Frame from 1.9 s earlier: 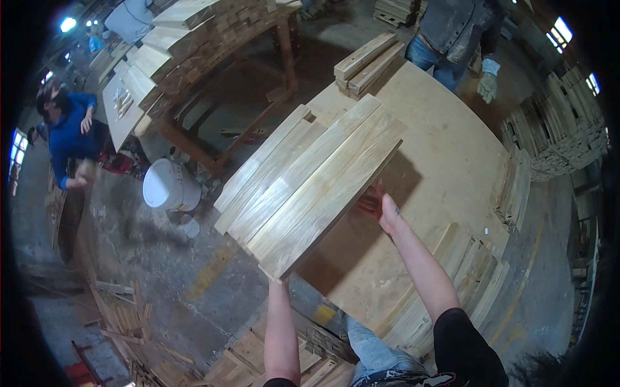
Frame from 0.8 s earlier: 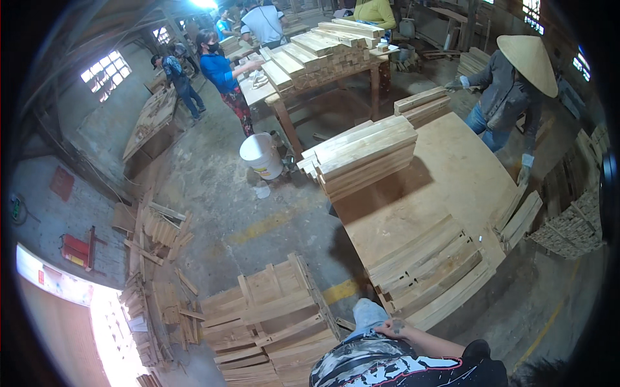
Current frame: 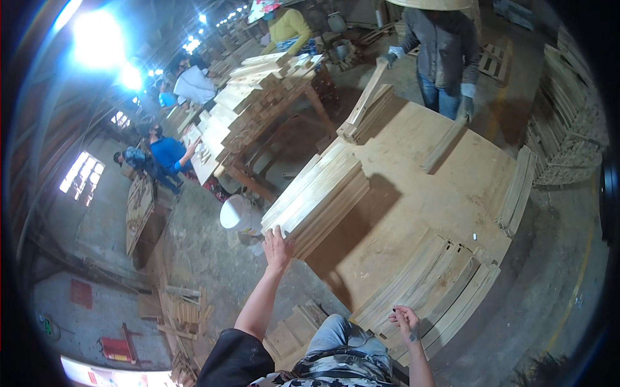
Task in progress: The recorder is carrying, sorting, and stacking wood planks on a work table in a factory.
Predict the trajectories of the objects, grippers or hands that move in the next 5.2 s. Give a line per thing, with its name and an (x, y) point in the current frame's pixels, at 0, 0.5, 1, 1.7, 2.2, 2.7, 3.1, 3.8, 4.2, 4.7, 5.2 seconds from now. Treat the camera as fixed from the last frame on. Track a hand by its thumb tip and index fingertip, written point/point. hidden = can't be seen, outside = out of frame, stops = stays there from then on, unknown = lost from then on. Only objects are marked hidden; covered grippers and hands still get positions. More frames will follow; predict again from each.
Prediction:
pale curved slotted plank: (325, 201) (325, 201) (325, 208) (347, 239) (337, 269) (357, 256) (360, 245) stops
pale curved slotted plank: (426, 285) (426, 285) (426, 285) (426, 285) (426, 285) (426, 285) (426, 285) (409, 285) (409, 288) (411, 288) (386, 270)
left hand: (293, 242)/(278, 227) (301, 246)/(295, 234) (305, 258)/(302, 242) (322, 285)/(324, 280) (318, 253)/(339, 237) (314, 280)/(308, 272) (325, 283)/(322, 270) (324, 280)/(321, 266) (325, 282)/(322, 268) stops
right hand: (399, 312)/(396, 308) (382, 295)/(383, 291) (319, 237)/(334, 249) (348, 262)/(336, 263) (357, 321)/(369, 302) (361, 317)/(380, 316) (351, 316)/(368, 317) (356, 300)/(374, 306) (358, 318)/(374, 323) (369, 322)/(384, 330) (337, 305)/(347, 304)

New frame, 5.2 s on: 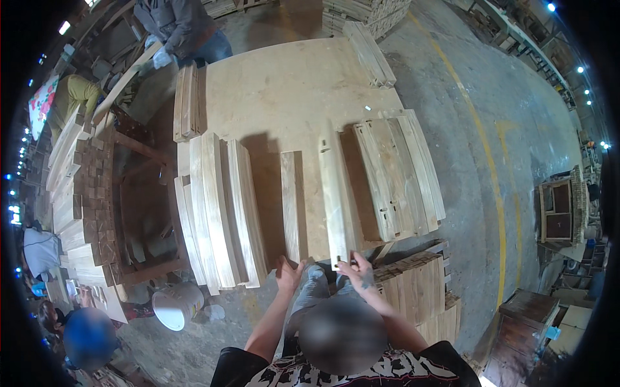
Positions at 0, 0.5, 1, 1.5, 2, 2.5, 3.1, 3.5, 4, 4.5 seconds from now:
pale curved slotted plank: (292, 206) (296, 214) (295, 218) (298, 218) (305, 214) (310, 210) (312, 210) (243, 208) (103, 310) (90, 274)
pale curved slotted plank: (336, 196) (310, 213) (312, 213) (310, 214) (318, 209) (322, 206) (322, 204) (256, 201) (103, 312) (85, 266)
left hand: (303, 263)/(287, 262) (305, 267)/(308, 270) (296, 269)/(306, 269) (296, 267)/(310, 271) (305, 265)/(308, 269) (310, 260)/(322, 261) (328, 252)/(328, 255) (276, 263)/(255, 236) (128, 322)/(118, 312) (98, 270)/(96, 285)
right hand: (340, 263)/(343, 253) (328, 267)/(330, 265) (325, 266)/(329, 265) (333, 261)/(325, 266) (330, 265)/(333, 265) (336, 260)/(340, 258) (314, 219)/(333, 195) (285, 228)/(276, 183) (359, 228)/(350, 219) (348, 278)/(350, 272)

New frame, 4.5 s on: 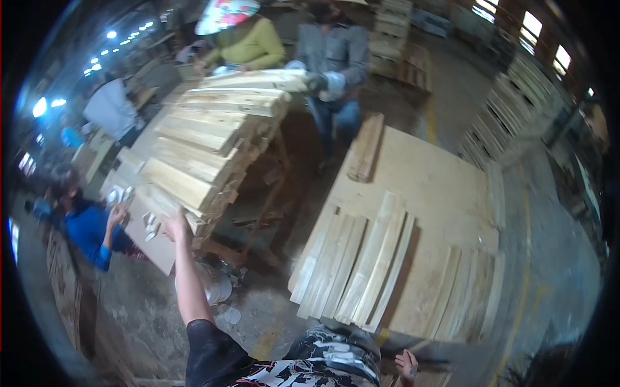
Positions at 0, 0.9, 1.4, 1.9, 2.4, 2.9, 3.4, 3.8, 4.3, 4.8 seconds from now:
whitish curved wooden plank: (376, 263) (376, 263) (376, 263) (376, 263) (376, 263) (376, 263) (376, 263) (376, 263) (384, 250) (367, 221)
pale plank with dark slots: (464, 293) (464, 293) (464, 293) (465, 290) (469, 281) stops
left hand: (183, 207)/(163, 214) (293, 243)/(281, 231) (378, 300)/(375, 292) (393, 317)/(393, 309) (392, 319)/(391, 311) (385, 324)/(384, 318) (371, 322)/(369, 315) (365, 311)/(359, 298) (368, 295)/(358, 292) (347, 285)/(337, 287)
right hand: (405, 354)/(404, 351) (407, 354)/(398, 355) (442, 334)/(443, 333) (443, 326)/(447, 327) (449, 328)/(454, 331) (445, 325)/(458, 320) (449, 330)/(465, 318) (459, 342)/(469, 328) (460, 326)/(461, 324) (452, 328)/(456, 323)

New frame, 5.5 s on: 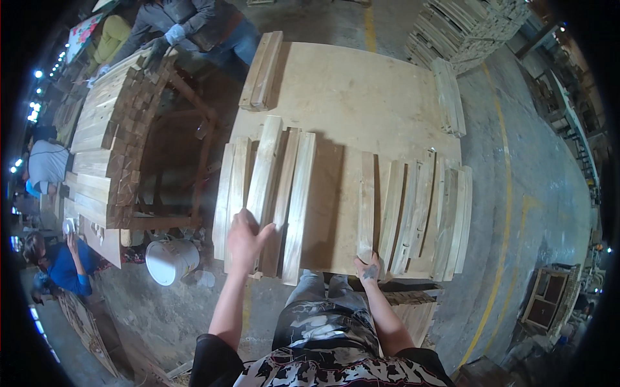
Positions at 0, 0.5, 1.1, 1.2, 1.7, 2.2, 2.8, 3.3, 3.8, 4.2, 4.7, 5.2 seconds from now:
tan curved wooden plank: (366, 206) (381, 209) (383, 210) (383, 210) (383, 210) (381, 210) (372, 211) (411, 219) (411, 219) (411, 219) (382, 217) (365, 236)
whitish curved wooden plank: (262, 176) (233, 187) (239, 196) stops
pale slotted wooden plank: (283, 198) (283, 198) (283, 198) (283, 198) (243, 206) (234, 208) (276, 209) (407, 236) (422, 253) (424, 231) (372, 215) (361, 233)
left hand: (259, 222)/(247, 214) (236, 226)/(224, 219) (247, 238)/(234, 228) (257, 252)/(241, 242) (233, 257)/(225, 254) (251, 257)/(233, 253) (244, 245)/(253, 257) (333, 271)/(347, 280) (326, 243)/(343, 213) (329, 272)/(313, 265) (345, 270)/(331, 258) (329, 276)/(341, 282)
right hand: (356, 258)/(368, 251) (367, 260)/(379, 256) (364, 260)/(380, 257) (364, 259)/(381, 257) (364, 259)/(379, 254) (364, 259)/(382, 254) (352, 258)/(373, 252) (375, 239)/(348, 229) (378, 250)/(376, 229) (403, 224)/(428, 207) (370, 260)/(386, 239) (360, 289)/(364, 281)

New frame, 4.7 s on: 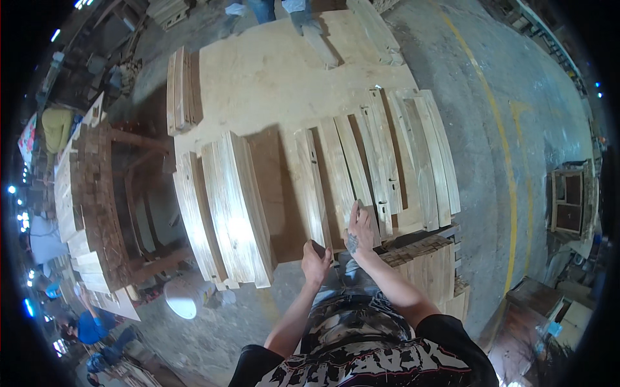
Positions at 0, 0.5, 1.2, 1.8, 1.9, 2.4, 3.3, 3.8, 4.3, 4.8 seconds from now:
tan curved wooden plank: (339, 184) (335, 207) (331, 208) (330, 209) (330, 210) (333, 203) (331, 226) (152, 333) (100, 307) (78, 297)
pale slotted wooden plank: (312, 191) (321, 211) (314, 209) (315, 209) (314, 210) (316, 205) (320, 204) (193, 255) (112, 275) (92, 270)
left hand: (329, 249)/(311, 242) (319, 259)/(337, 260) (322, 260)/(325, 259) (324, 266)/(325, 266) (324, 265)/(326, 265) (331, 265)/(326, 260) (308, 276)/(303, 269) (200, 266)/(197, 246) (98, 278)/(103, 277) (117, 257)/(102, 263)
right hand: (352, 230)/(359, 203) (355, 262)/(359, 252) (350, 253)/(344, 258) (344, 259)/(342, 264) (345, 259)/(342, 264) (343, 263)/(351, 253) (327, 217)/(334, 185) (216, 308)/(188, 258) (238, 266)/(232, 239) (281, 266)/(290, 245)

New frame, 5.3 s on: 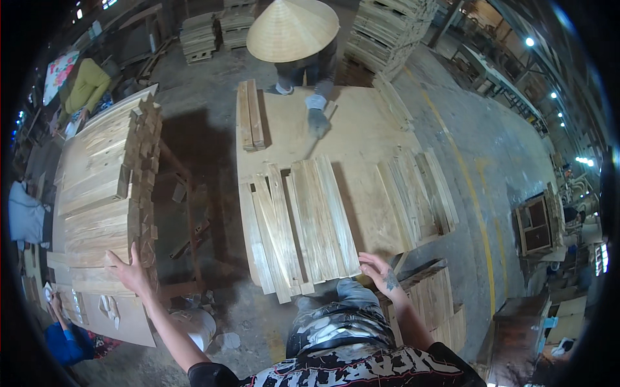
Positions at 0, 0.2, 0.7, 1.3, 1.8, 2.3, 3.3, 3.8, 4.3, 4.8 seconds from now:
whitish slotted wooden plank: (337, 215) (337, 215) (337, 215) (337, 215) (334, 204) (359, 200) (354, 206) (353, 207) (353, 206) (349, 222)
pale curved wooden plank: (433, 192) (433, 192) (433, 192) (433, 192) (434, 190) (438, 187) (442, 180) (401, 191) (396, 191) (364, 218)
left hand: (132, 245)/(107, 251) (125, 245)/(104, 251) (278, 231)/(271, 215) (299, 215)/(315, 196) (308, 209)/(316, 199) (352, 215)/(339, 223) (352, 226)/(343, 230) (354, 225)/(344, 230) (355, 223)/(345, 230) (362, 267)/(361, 277)
right hand: (363, 268)/(362, 255) (373, 266)/(372, 255) (389, 264)/(390, 254) (449, 232)/(451, 228) (441, 214)/(447, 213) (446, 212)/(450, 212) (443, 218)/(443, 214) (413, 227)/(421, 215) (410, 233)/(412, 229) (375, 271)/(380, 252)

